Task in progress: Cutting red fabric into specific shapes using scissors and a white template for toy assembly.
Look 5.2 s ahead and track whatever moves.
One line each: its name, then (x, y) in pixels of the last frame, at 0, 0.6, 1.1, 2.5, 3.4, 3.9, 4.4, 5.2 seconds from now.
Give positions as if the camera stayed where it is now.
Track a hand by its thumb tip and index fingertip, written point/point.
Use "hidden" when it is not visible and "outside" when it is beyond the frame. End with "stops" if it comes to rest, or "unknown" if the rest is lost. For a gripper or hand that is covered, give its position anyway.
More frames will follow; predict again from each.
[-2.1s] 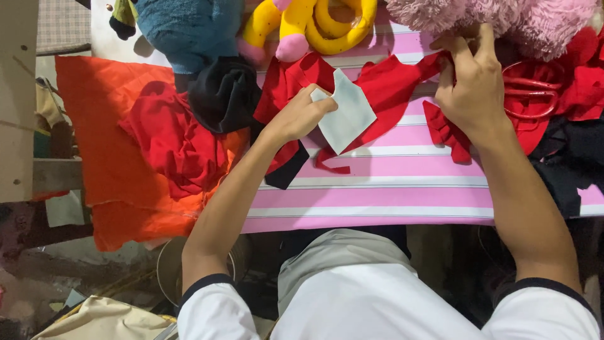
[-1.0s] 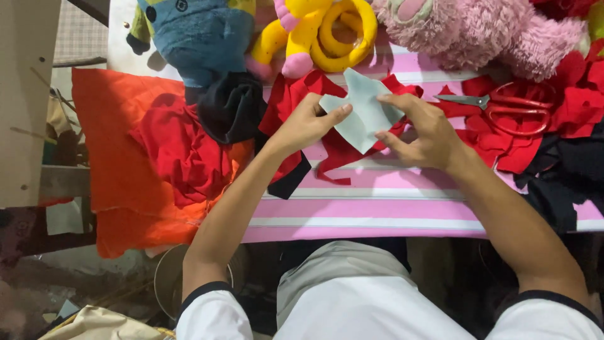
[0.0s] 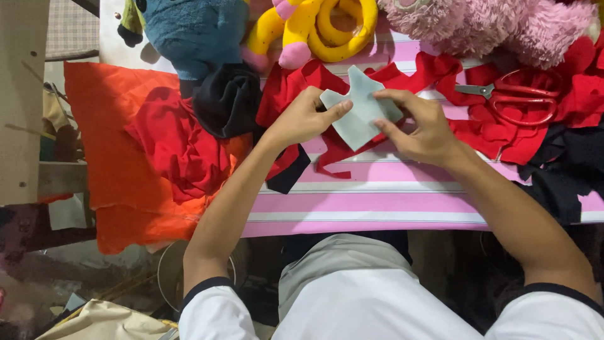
white paper template: (361, 110) (372, 94) (378, 99) (368, 102) (344, 116) (345, 118) (343, 118) (346, 129)
left hand: (352, 104)/(328, 120) (319, 93)/(316, 70) (298, 81)/(292, 82) (314, 76)/(330, 102) (311, 104)/(326, 92) (308, 102)/(325, 90) (304, 97)/(323, 92) (306, 98)/(322, 97)
right hand: (376, 124)/(376, 96) (384, 106)/(379, 98) (390, 112)/(379, 102) (385, 114)/(393, 99) (361, 136)/(357, 119) (364, 135)/(356, 123) (355, 145)/(346, 119) (355, 150)/(354, 132)

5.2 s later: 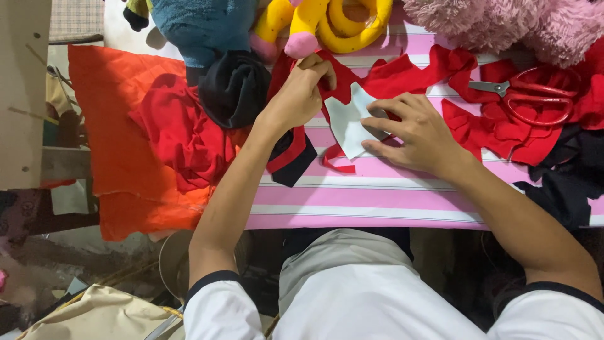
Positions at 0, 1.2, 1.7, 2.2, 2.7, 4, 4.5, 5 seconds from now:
left hand: (315, 89)/(332, 89) (318, 92)/(333, 91) (321, 97)/(334, 84) (332, 97)/(329, 87) (338, 95)/(331, 88) (320, 84)/(331, 72) (320, 86)/(339, 81) (322, 84)/(342, 67)
right hand: (363, 145)/(364, 125) (365, 153)/(360, 114) (363, 146)/(364, 108) (366, 148)/(366, 107) (366, 147)/(366, 106) (370, 139)/(366, 119) stops

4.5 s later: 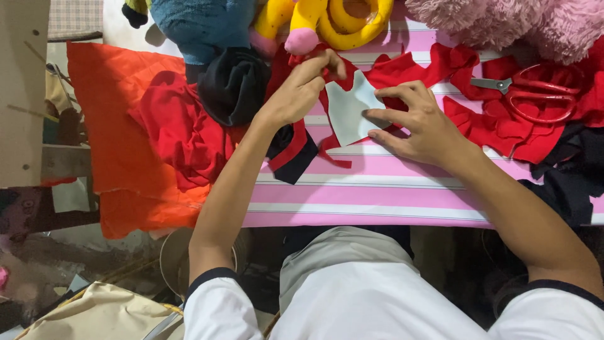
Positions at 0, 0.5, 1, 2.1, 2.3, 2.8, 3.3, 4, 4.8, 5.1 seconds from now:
small yellow tailor's chalk: hidden (321, 65) (358, 103) (381, 117) (382, 116) (382, 116) (391, 104) (395, 106) (395, 108) (389, 122)
left hand: (320, 82)/(340, 78) (322, 81)/(342, 63) (361, 100)/(362, 104) (362, 120)/(358, 117) (346, 116)/(341, 113) (368, 129)/(372, 107) (372, 130)/(378, 114) (366, 143)/(380, 122) (344, 102)/(365, 97) (345, 104)/(363, 99)
right hand: (369, 136)/(367, 117) (370, 135)/(366, 117) (370, 132)/(366, 113) (379, 123)/(380, 118) (383, 119)/(382, 116) (384, 120)/(385, 115) (394, 104)/(399, 108) (399, 101)/(401, 105) (401, 104)/(403, 110) (391, 115)/(386, 117)

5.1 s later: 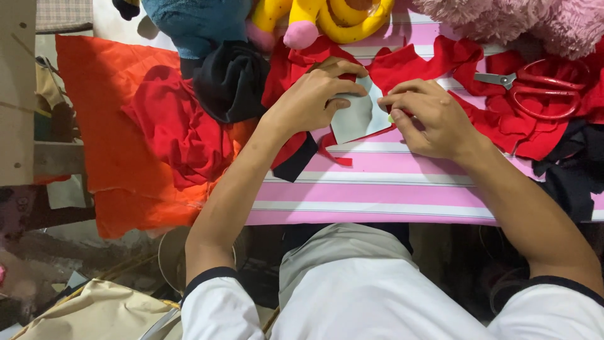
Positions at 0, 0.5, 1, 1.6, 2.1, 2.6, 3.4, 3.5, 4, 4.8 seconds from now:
small yellow tailor's chalk: (392, 119) (393, 122) (394, 120) (394, 117) (395, 98) (395, 114) (388, 110) (389, 113) (391, 119) (384, 92)
left hand: (346, 101)/(364, 96) (349, 108)/(369, 91) (351, 110)/(370, 83) (367, 134)/(371, 105) (369, 132)/(374, 107) (379, 131)/(378, 105) stops
right hand: (394, 112)/(388, 114) (396, 114)/(386, 117) (397, 111)/(384, 112) (395, 109)/(396, 114) (397, 97)/(401, 98) (400, 115)/(406, 116) (393, 113)/(403, 122) (394, 112)/(403, 121) (397, 122)/(401, 127) (389, 97)/(397, 105)

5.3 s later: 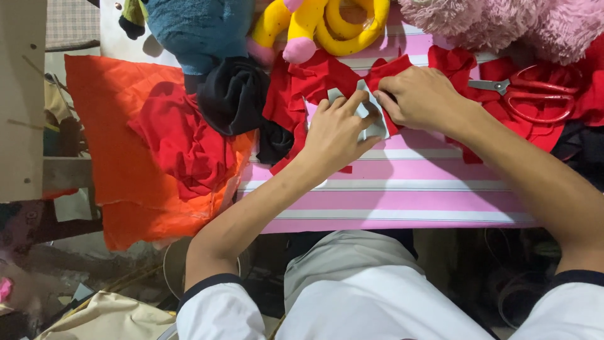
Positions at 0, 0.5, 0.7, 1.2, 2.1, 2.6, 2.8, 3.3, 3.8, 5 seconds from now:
small yellow tailor's chalk: (375, 93) hidden hidden hidden (370, 69) (387, 110) (386, 112) (373, 96) (360, 82) hidden
right hand: (381, 98)/(385, 98) (372, 90)/(393, 96) (370, 84)/(388, 93) (368, 75)/(382, 84) (368, 66)/(375, 70) (390, 108)/(396, 116) (390, 114)/(395, 117) (378, 90)/(389, 103) (366, 77)/(374, 82) (368, 84)/(355, 85)

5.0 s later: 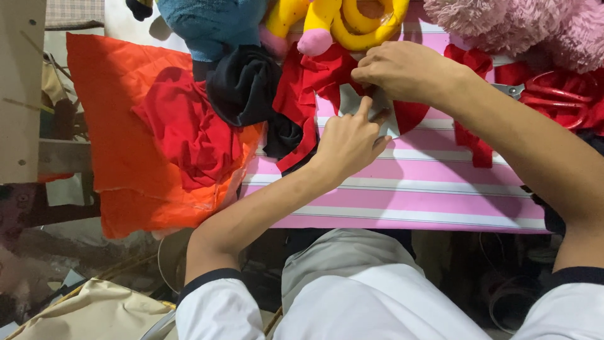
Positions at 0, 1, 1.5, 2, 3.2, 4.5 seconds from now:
small yellow tailor's chalk: hidden (374, 76) (380, 73) (386, 69) hidden hidden
left hand: (391, 136)/(384, 112) (379, 126)/(362, 74) (380, 126)/(354, 73) (377, 125)/(374, 99) (360, 130)/(366, 138) (367, 131)/(366, 131)
right hand: (381, 81)/(368, 81) (377, 73)/(375, 71) (382, 77)/(373, 69) (399, 70)/(389, 65) (377, 84)/(372, 90) (363, 80)/(362, 90)

